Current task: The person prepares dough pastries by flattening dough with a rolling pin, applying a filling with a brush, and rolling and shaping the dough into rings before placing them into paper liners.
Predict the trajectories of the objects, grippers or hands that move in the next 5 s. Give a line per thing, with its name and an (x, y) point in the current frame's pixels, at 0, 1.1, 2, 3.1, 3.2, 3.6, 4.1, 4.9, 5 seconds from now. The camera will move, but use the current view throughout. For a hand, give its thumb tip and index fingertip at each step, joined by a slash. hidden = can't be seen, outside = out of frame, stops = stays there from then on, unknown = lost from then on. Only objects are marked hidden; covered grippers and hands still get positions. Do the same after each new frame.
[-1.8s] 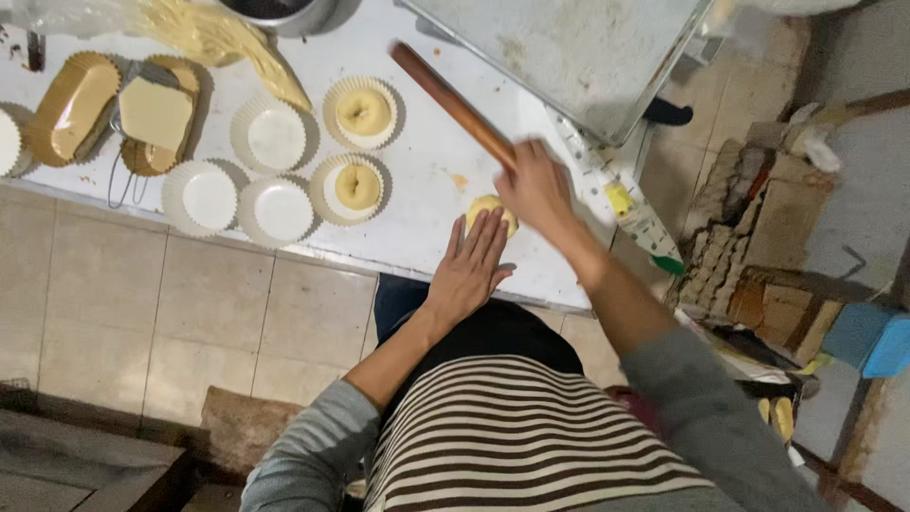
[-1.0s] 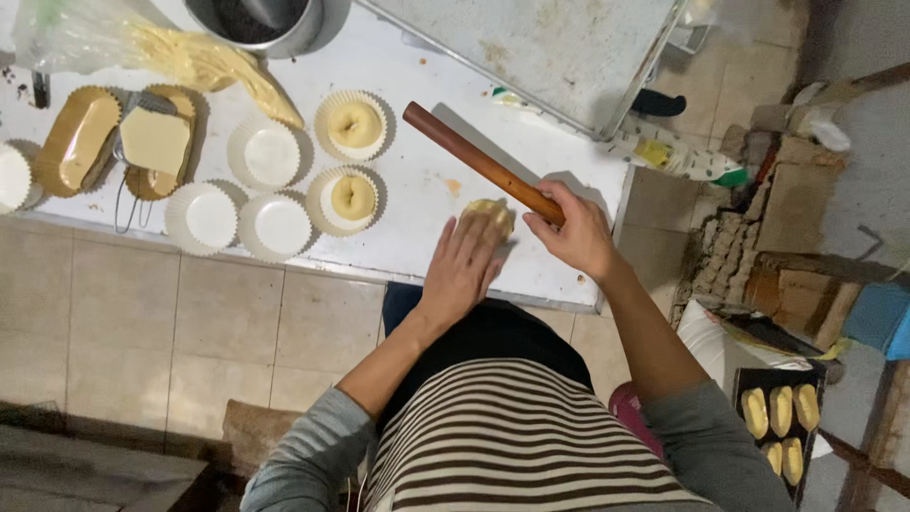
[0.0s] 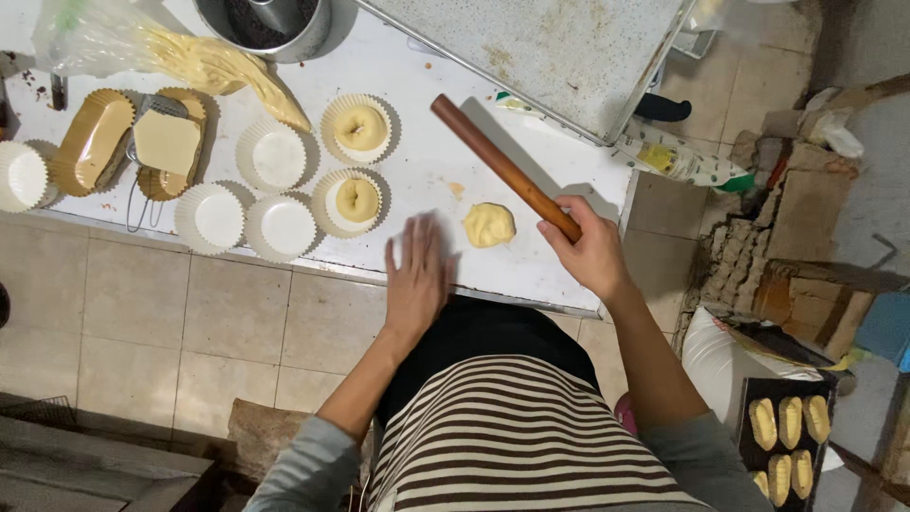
wooden rolling pin: (509, 174) (511, 180) (512, 148) (512, 264) (508, 237) (500, 262) (504, 188) (503, 150) (504, 143)
left hand: (450, 257)/(439, 228) (475, 161)/(465, 120) (460, 149)/(455, 136) (456, 279)/(453, 250) (463, 226)/(446, 191) (463, 279)/(445, 240) (472, 156)/(439, 119) (476, 179)/(454, 133) (469, 151)/(453, 118)
right hand: (545, 227)/(553, 207) (536, 166)/(533, 144) (532, 160)/(534, 142) (525, 272)/(528, 246) (524, 227)/(525, 199) (512, 279)/(529, 239) (521, 163)/(520, 141) (523, 182)/(527, 143) (525, 160)/(523, 129)

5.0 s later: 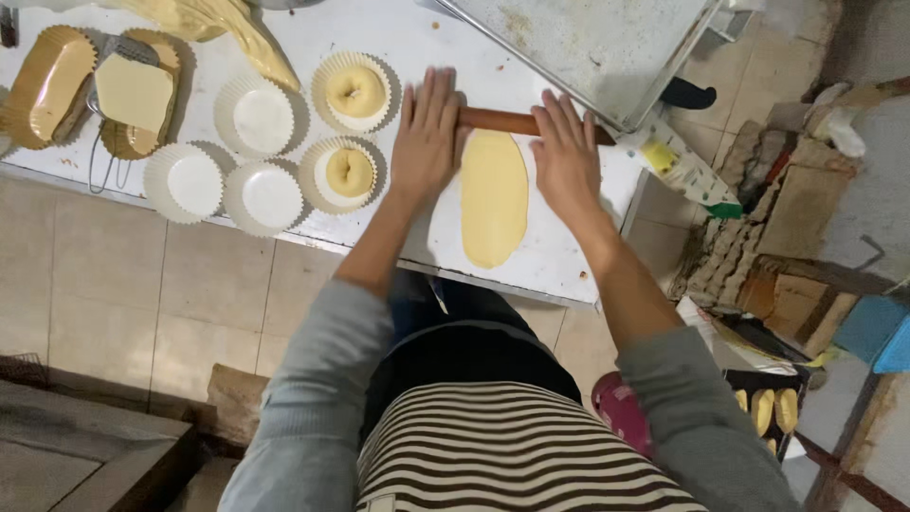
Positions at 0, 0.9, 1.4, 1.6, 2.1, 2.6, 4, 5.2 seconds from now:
wooden rolling pin: (513, 122) (498, 304) (530, 111) (501, 94) stops
piece of yellow dough: (493, 198) (493, 198) (493, 198) (493, 198) (502, 204) (498, 212) (537, 231) (478, 271)
left hand: (474, 128)/(459, 89) (452, 343)/(437, 301) (430, 317)/(426, 294) (458, 265)/(444, 235) (485, 215)/(470, 201) (471, 228)/(465, 224) (467, 222)/(478, 205) (437, 268)/(448, 246)
right hand: (534, 142)/(534, 108) (525, 302)/(527, 281) (555, 147)/(554, 132) (486, 174)/(467, 167) (474, 182)/(464, 180) (481, 178)/(486, 178) (601, 240)/(591, 215) (515, 291)/(517, 279)

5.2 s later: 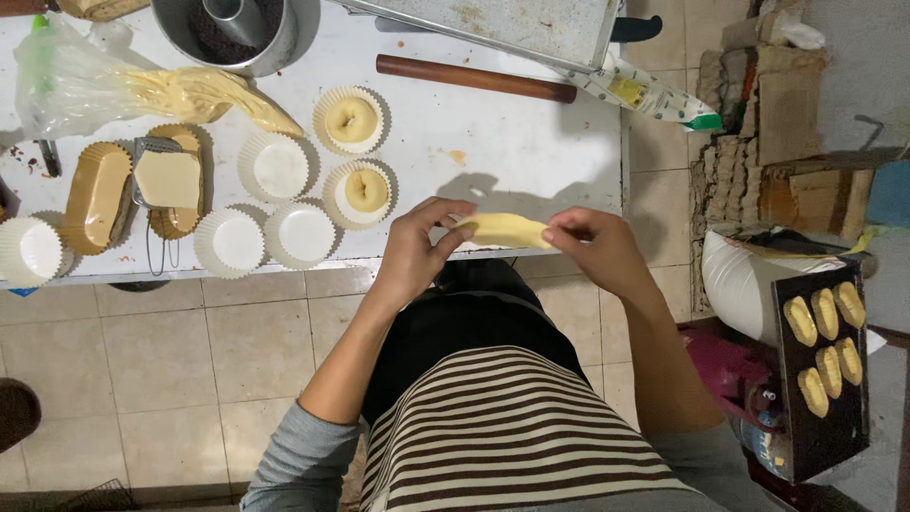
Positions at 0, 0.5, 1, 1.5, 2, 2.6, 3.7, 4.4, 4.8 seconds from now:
piece of yellow dough: (506, 230) (511, 229) (496, 163) stops
left hand: (471, 231)/(475, 209) (459, 216)/(466, 209) (460, 217)/(460, 199) (481, 236)/(468, 218) (497, 246)/(495, 220) (473, 143)/(460, 129) (456, 140)/(457, 137) (469, 157)/(469, 136) (480, 214)/(463, 175)
right hand: (545, 235)/(543, 225) (571, 228)/(570, 222) (532, 221)/(532, 198) (512, 235)/(529, 219) (500, 239)/(505, 214) (523, 136)/(530, 121) (535, 128)/(531, 128) (538, 150)/(533, 130) (532, 187)/(544, 152)

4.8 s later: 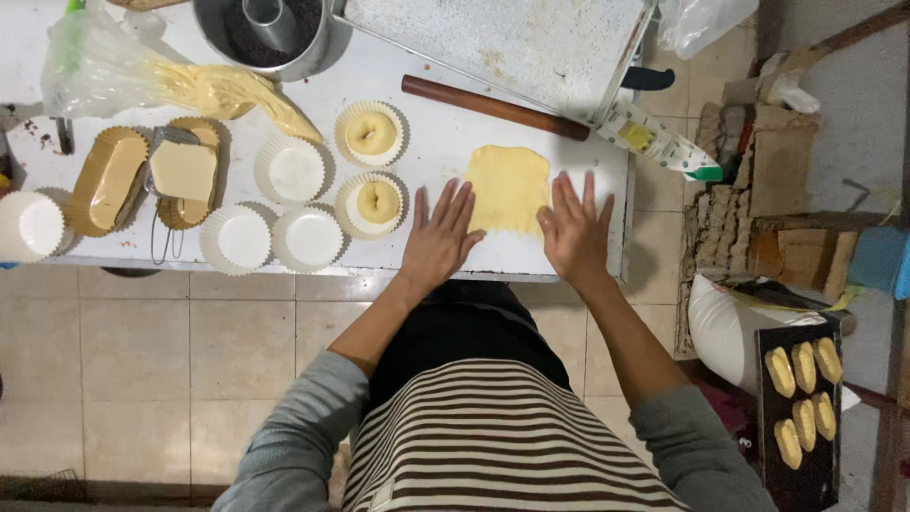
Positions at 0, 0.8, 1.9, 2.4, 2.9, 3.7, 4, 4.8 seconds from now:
white and green patterned piping bag: (631, 132) (677, 159) (629, 159) (697, 195) (815, 245) (763, 253) (768, 261) (842, 263)
left hand: (488, 235)/(474, 195) (475, 246)/(468, 201) (685, 214)/(653, 188) (730, 237)/(691, 195) (766, 260)/(751, 236) (763, 265)/(731, 264) (770, 262)/(739, 257) (753, 281)/(748, 294)
right hand: (540, 214)/(555, 183) (674, 155)/(682, 151) (611, 269)/(605, 264) (667, 293)/(674, 248) (778, 259)/(765, 236) (738, 224)/(729, 227) (755, 227)/(747, 230) (832, 255)/(801, 258)

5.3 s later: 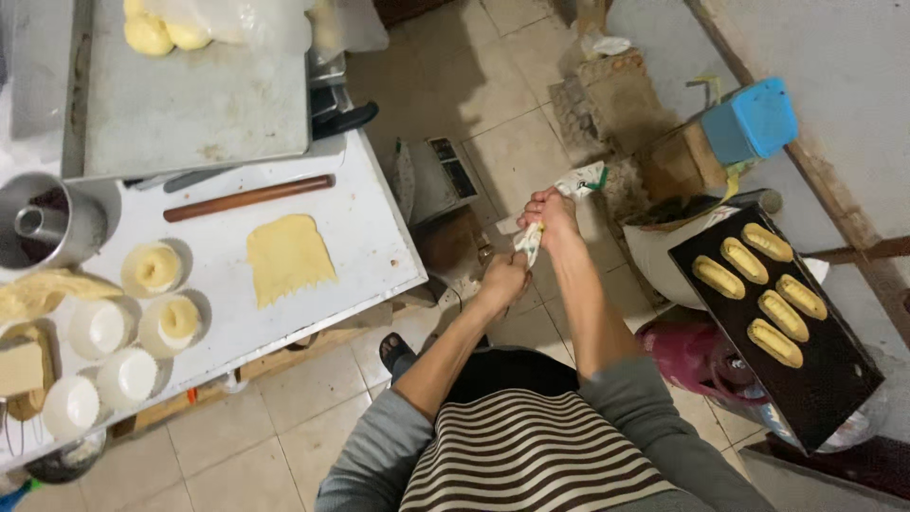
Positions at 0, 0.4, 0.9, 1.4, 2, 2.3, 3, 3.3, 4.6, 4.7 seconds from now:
white and green patterned piping bag: (547, 213) (563, 210) (555, 189) (535, 175) (537, 176) (531, 179) (528, 183) (469, 216) (333, 242) (338, 241)
left hand: (525, 255)/(535, 275) (527, 264)/(538, 276) (520, 265)/(535, 266) (504, 266)/(515, 257) (503, 277)/(517, 265) (499, 283)/(511, 270) (452, 282)/(444, 268) (355, 299)/(353, 284) (246, 308)/(236, 295) (243, 307)/(236, 294)
right hand: (541, 193)/(538, 198) (564, 185)/(557, 187) (560, 148)/(558, 156) (531, 135)/(535, 140) (535, 127)/(535, 132) (527, 133)/(527, 139) (504, 109)/(512, 125) (415, 199)/(428, 182) (252, 229)/(277, 221) (265, 227)/(287, 217)

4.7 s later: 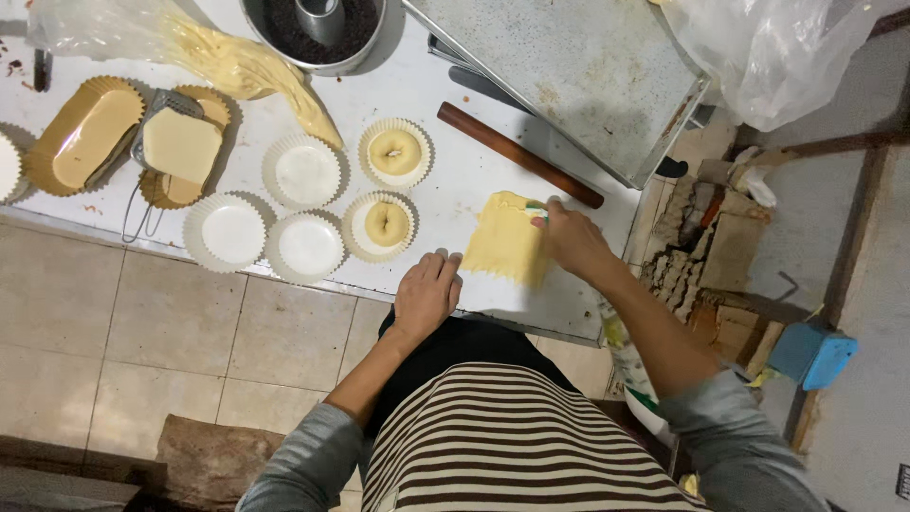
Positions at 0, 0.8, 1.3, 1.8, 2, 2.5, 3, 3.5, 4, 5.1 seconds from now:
white and green patterned piping bag: (601, 302) (621, 309) (621, 308) (597, 297) (617, 309) (609, 306) (617, 313) (655, 307) (616, 281) (618, 270)
right hand: (537, 224)/(550, 221) (559, 228)/(571, 238) (558, 224)/(570, 235) (535, 223)/(542, 228) (559, 231)/(568, 239) (562, 225)/(563, 237) (573, 226)/(576, 245) (647, 239)/(642, 262) (543, 211)/(556, 222) (532, 201)/(555, 204)

